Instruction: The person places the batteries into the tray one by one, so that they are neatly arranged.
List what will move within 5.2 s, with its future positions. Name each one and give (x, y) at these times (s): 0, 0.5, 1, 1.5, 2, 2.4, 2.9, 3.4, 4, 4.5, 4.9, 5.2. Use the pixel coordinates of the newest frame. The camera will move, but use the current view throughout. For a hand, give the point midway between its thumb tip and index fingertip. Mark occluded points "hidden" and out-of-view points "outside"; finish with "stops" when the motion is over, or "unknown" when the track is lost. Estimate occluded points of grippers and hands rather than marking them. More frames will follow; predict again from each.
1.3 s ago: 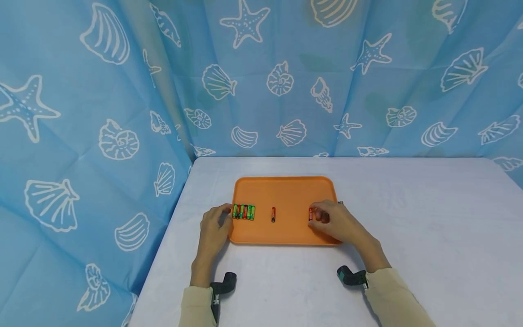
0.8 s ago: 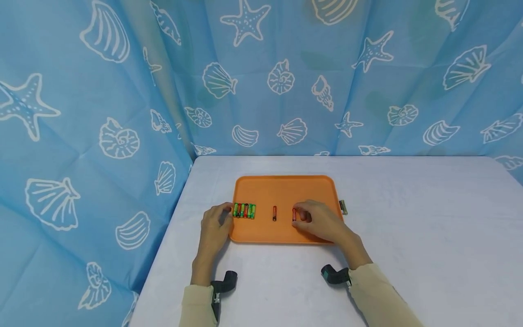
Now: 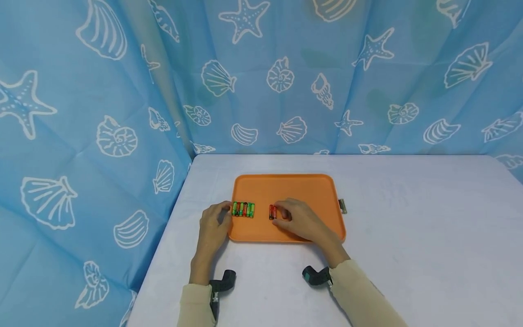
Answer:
red battery: (275, 212) (266, 211) (260, 211) stops
red battery: (271, 212) (259, 211) stops
gray-green battery: (343, 206) (343, 206) (343, 206) (343, 206) (343, 206) (343, 206) (343, 206) (343, 209) (344, 209) (336, 201) (301, 212) (292, 215)
right hand: (278, 215) (269, 213) (263, 212) (263, 212) (264, 213) (273, 204) (339, 192) (345, 208) (346, 209) (337, 200) (304, 211) (294, 216)

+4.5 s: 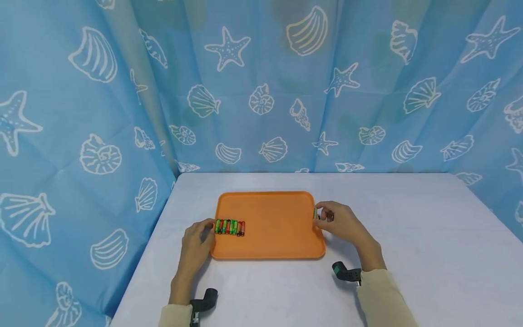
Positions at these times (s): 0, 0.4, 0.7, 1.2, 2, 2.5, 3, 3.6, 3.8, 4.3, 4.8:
gray-green battery: (315, 214) (283, 225) (275, 229) (259, 231) (246, 227) stops
black battery: (319, 220) (319, 220) (319, 220) (319, 220) (319, 220) (319, 220) (320, 219) (320, 219) (320, 219) (322, 216) (296, 222)
right hand: (317, 214) (286, 225) (277, 230) (263, 233) (250, 230) (277, 219) (309, 211) (322, 216) (322, 219) (323, 217) (299, 223)

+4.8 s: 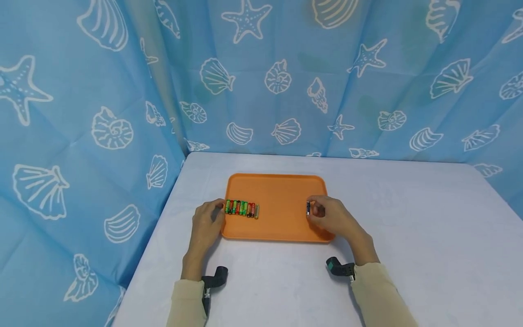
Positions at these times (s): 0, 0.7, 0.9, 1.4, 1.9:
black battery: (308, 208) (280, 215) (277, 215) (264, 213) (261, 212)
right hand: (310, 209) (283, 217) (280, 217) (266, 215) (264, 213)

